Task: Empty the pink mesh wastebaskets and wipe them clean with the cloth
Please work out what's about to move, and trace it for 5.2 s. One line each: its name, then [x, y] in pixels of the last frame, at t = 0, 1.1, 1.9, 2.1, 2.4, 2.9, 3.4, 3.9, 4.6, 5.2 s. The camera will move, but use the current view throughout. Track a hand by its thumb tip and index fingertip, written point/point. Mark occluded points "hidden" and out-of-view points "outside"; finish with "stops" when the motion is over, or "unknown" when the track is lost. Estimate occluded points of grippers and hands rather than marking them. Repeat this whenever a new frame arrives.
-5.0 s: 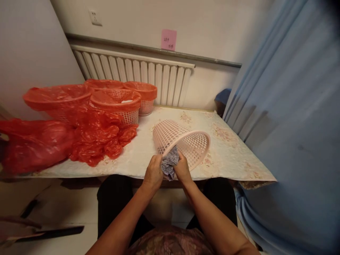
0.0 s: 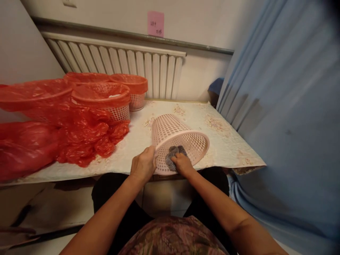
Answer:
pink mesh wastebasket: [178, 143] [179, 145] [169, 147] [165, 147] [165, 147] [171, 137] [174, 136] stops
gray cleaning cloth: [175, 157] [177, 155] [200, 139] [188, 143] [181, 149] [189, 145] [175, 141] [176, 134] [194, 136] [194, 137]
left hand: [155, 155]/[155, 155] [152, 159]/[154, 160] [147, 130]/[142, 119] [153, 136]/[146, 128] [172, 135]/[174, 135] [166, 138]/[168, 141] [164, 146]/[166, 140] [161, 145]/[164, 144] [163, 146]/[165, 144] [161, 146]/[161, 146]
right hand: [174, 162]/[171, 162] [180, 158]/[175, 156] [202, 139]/[204, 131] [188, 146]/[188, 136] [185, 155]/[180, 144] [193, 140]/[195, 133] [172, 144]/[169, 133] [173, 135]/[167, 123] [199, 128]/[197, 120] [200, 130]/[199, 122]

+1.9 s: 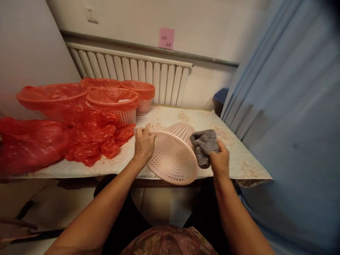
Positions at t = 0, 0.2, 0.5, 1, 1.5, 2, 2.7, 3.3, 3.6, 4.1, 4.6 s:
pink mesh wastebasket: [173, 152] [170, 152] [171, 151] [177, 142] [179, 142] [178, 142] [180, 142] [180, 141] [180, 140] stops
gray cleaning cloth: [205, 147] [193, 150] [186, 155] [193, 152] [180, 147] [181, 140] [198, 143] stops
left hand: [153, 134]/[150, 124] [160, 140]/[154, 133] [178, 140]/[180, 141] [171, 143]/[173, 146] [169, 151]/[171, 145] [166, 150]/[169, 149] [168, 151]/[170, 149] [166, 150]/[166, 151] [165, 148]/[165, 149] [166, 146]/[166, 146] [166, 148]/[168, 145]
right hand: [207, 146]/[209, 138] [193, 152]/[193, 142] [189, 161]/[185, 150] [197, 147]/[200, 140] [177, 149]/[175, 138] [178, 141]/[173, 129] [204, 135]/[202, 127] [205, 138]/[204, 130] [205, 137]/[203, 129] stops

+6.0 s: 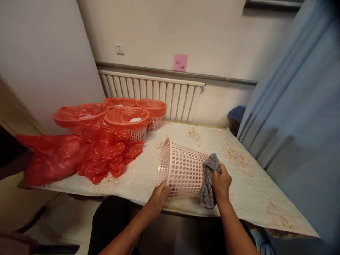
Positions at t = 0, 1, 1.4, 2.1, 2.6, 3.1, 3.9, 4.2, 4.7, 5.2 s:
gray cleaning cloth: [209, 180] [209, 181] [209, 183] [209, 194] [207, 183] [188, 171] [191, 184] [186, 168] [187, 169] [186, 166]
left hand: [171, 184]/[177, 178] [172, 177]/[178, 173] [172, 173]/[178, 171] [172, 169]/[179, 171] [174, 168]/[178, 174] [172, 167]/[177, 171] [170, 169]/[176, 173] [168, 171]/[172, 180] [168, 165]/[175, 169] [168, 168]/[173, 177]
right hand: [216, 171]/[215, 161] [216, 173]/[216, 162] [217, 177]/[218, 166] [215, 196]/[220, 185] [210, 182]/[210, 170] [188, 160]/[181, 149] [187, 186]/[182, 173] [181, 158]/[173, 148] [180, 175]/[172, 159] [179, 155]/[173, 145]

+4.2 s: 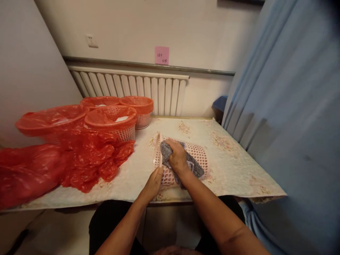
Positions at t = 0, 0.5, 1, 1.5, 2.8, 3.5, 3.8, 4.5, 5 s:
pink mesh wastebasket: [180, 159] [179, 157] [179, 159] [179, 157] [178, 164] [180, 169] [181, 169] [178, 167] [178, 165]
gray cleaning cloth: [179, 160] [180, 161] [178, 158] [179, 171] [180, 161] [193, 171] [206, 172] [190, 162] [195, 172]
left hand: [162, 166]/[167, 174] [161, 160]/[168, 163] [161, 163]/[167, 170] [162, 159]/[169, 165] [162, 181]/[169, 184] [179, 185]/[178, 170] [181, 186]/[181, 169] [182, 189]/[181, 175] [182, 189]/[184, 175]
right hand: [173, 152]/[164, 142] [174, 167]/[164, 153] [171, 148]/[164, 140] [174, 181]/[165, 172] [172, 148]/[163, 141] [190, 159]/[182, 150] [215, 164]/[212, 155] [185, 154]/[177, 144] [194, 176]/[190, 166]

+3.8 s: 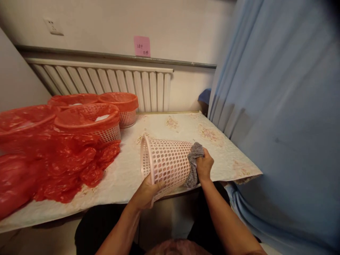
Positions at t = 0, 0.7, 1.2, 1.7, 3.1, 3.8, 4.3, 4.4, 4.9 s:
pink mesh wastebasket: [167, 164] [165, 163] [164, 161] [165, 163] [166, 163] [164, 162] [164, 157] [164, 158] [163, 163]
gray cleaning cloth: [194, 164] [177, 156] [182, 165] [168, 160] [175, 168] [169, 158] [165, 165] [165, 163] [167, 162]
left hand: [168, 181]/[168, 165] [169, 184]/[169, 170] [169, 184]/[171, 169] [168, 194]/[174, 183] [168, 186]/[169, 169] [164, 191]/[169, 176] [160, 182]/[164, 175] [160, 188]/[165, 181] [163, 180]/[162, 164]
right hand: [201, 155]/[198, 147] [172, 149]/[163, 139] [182, 170]/[177, 160] [160, 160]/[150, 151] [173, 175]/[164, 165] [160, 149]/[151, 142] [159, 171]/[151, 162] [158, 162]/[150, 153] [159, 159]/[150, 147]

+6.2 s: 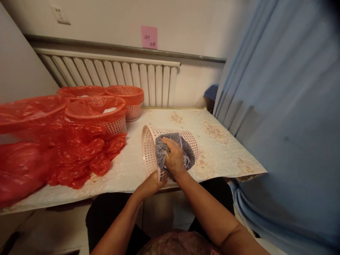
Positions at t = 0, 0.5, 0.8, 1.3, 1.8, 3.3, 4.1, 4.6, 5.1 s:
gray cleaning cloth: [174, 152] [190, 150] [188, 154] [173, 152] [185, 153] [187, 151] [173, 152] [187, 153] [173, 159]
left hand: [169, 179]/[172, 172] [173, 168]/[172, 154] [172, 168]/[172, 156] [170, 183]/[174, 174] [174, 174]/[174, 160] [174, 172]/[175, 160] [166, 187]/[173, 177] [171, 174]/[172, 159] [169, 176]/[172, 162]
right hand: [166, 150]/[159, 139] [194, 142]/[191, 134] [190, 155]/[189, 145] [164, 148]/[159, 139] [185, 145]/[180, 135] [190, 142]/[184, 133] [164, 146]/[156, 136] [189, 142]/[185, 134] [166, 164]/[158, 155]

